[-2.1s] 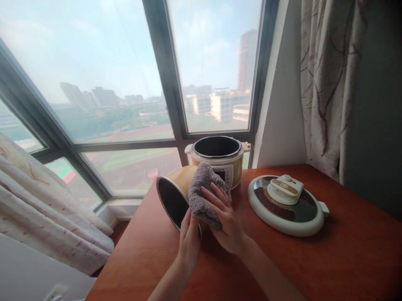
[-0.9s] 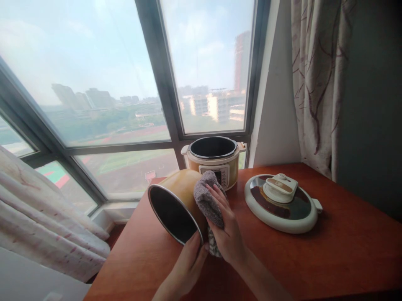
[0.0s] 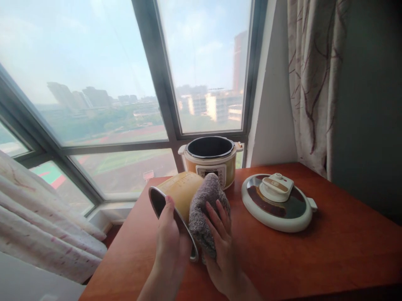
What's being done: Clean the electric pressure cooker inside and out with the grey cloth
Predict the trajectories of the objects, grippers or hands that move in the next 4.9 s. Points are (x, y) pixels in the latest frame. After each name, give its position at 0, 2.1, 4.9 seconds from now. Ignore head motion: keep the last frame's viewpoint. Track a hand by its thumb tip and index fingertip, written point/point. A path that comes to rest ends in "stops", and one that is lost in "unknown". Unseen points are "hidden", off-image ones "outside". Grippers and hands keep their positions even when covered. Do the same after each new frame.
gold inner pot with black interior: (178, 207) hidden (172, 227)
grey patterned cloth: (206, 213) (198, 215) (221, 203)
right hand: (205, 243)/(201, 217) (197, 232)/(195, 204) (223, 187)/(215, 182)

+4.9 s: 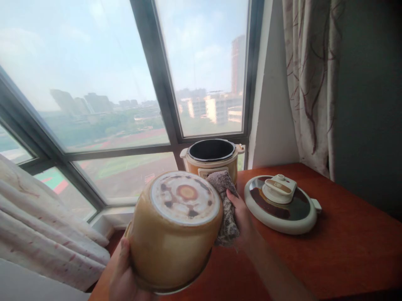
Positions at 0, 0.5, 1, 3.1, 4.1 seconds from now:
gold inner pot with black interior: (176, 232) (177, 225) (179, 218) (206, 228) (195, 228)
grey patterned cloth: (225, 206) (212, 219) (214, 212) hidden (261, 231)
right hand: (226, 190)/(218, 185) (210, 230)/(212, 204) (213, 201)/(212, 181) unknown

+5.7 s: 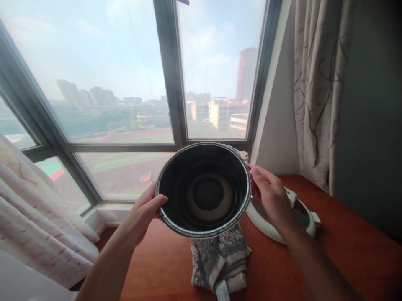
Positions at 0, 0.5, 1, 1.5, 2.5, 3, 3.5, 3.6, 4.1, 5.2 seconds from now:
gold inner pot with black interior: (203, 190) (217, 131) (217, 140) (217, 148) (216, 157) (218, 163) stops
gold and white pressure cooker body: (244, 157) (244, 157) (244, 157) (244, 157) (214, 177) (216, 186) (219, 190) stops
round white and brown cooker lid: (292, 214) (292, 214) (292, 214) (292, 214) (292, 214) (292, 214) (292, 214) (292, 214) (279, 212) (293, 162)
left hand: (171, 196)/(173, 180) (191, 132)/(193, 130) (198, 136)/(197, 137) (196, 150)/(196, 148) (195, 158)/(197, 155) (193, 161)/(197, 155) stops
right hand: (251, 168)/(244, 164) (250, 120)/(246, 120) (241, 134)/(241, 131) (238, 147)/(238, 141) (236, 157)/(236, 155) (241, 164)/(240, 162) (243, 163)/(242, 162) (250, 159)/(250, 158) (268, 193)/(272, 189) (280, 137)/(284, 135)

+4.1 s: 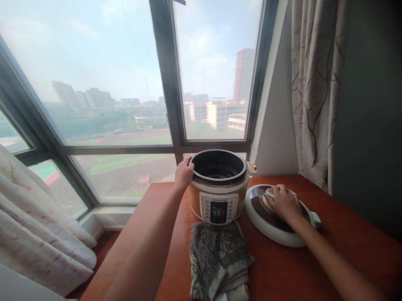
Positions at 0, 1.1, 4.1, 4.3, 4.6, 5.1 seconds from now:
gold and white pressure cooker body: (218, 192) (218, 193) (218, 198) (218, 198) (218, 198) (239, 197)
round white and brown cooker lid: (280, 213) (294, 162) (218, 165) (218, 165) (219, 165) (240, 164)
right hand: (268, 193)/(272, 189) (280, 137)/(283, 135) (260, 158)/(261, 154) (256, 167)/(254, 167) (251, 168)/(246, 168) (272, 167)/(268, 169)

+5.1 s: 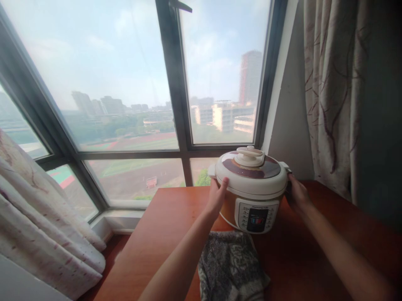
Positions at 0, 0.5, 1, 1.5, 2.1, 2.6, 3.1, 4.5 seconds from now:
grey patterned cloth: (231, 267) (231, 267) (231, 267) (231, 267) (232, 277) (230, 277) (231, 273) (227, 275)
gold and white pressure cooker body: (250, 206) (298, 221) (304, 226) stops
round white and brown cooker lid: (251, 170) (298, 178) (305, 181) stops
left hand: (227, 177)/(220, 168) (276, 189)/(254, 179) (282, 195)/(257, 181) (279, 237)/(263, 207) outside/(232, 277) outside (217, 270)/(225, 269) (214, 253)/(221, 235)
right hand: (286, 173)/(282, 175) (338, 183)/(331, 188) (349, 187)/(339, 196) unknown

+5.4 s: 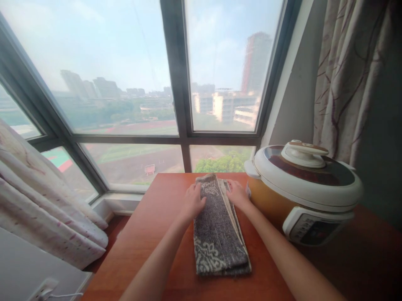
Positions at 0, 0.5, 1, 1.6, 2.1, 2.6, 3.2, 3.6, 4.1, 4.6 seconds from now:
grey patterned cloth: (218, 226) (215, 220) (215, 231) (215, 231) (218, 232) (218, 234) (219, 239) (217, 251) (219, 259) (220, 250)
left hand: (205, 198)/(205, 187) (235, 271)/(235, 241) (237, 280)/(235, 269) (243, 275)/(240, 276) (249, 278)/(245, 288) (249, 282)/(245, 298) (218, 283)/(218, 261) (196, 277)/(208, 265) (202, 297)/(210, 284) (205, 293)/(215, 276)
right hand: (228, 190)/(225, 182) (224, 205)/(225, 200) (225, 201)/(224, 191) (215, 183)/(218, 180) (227, 181)/(228, 179) (221, 187)/(223, 183) (219, 206)/(218, 206) (239, 281)/(224, 272) (244, 294)/(231, 290) (246, 290)/(236, 279)

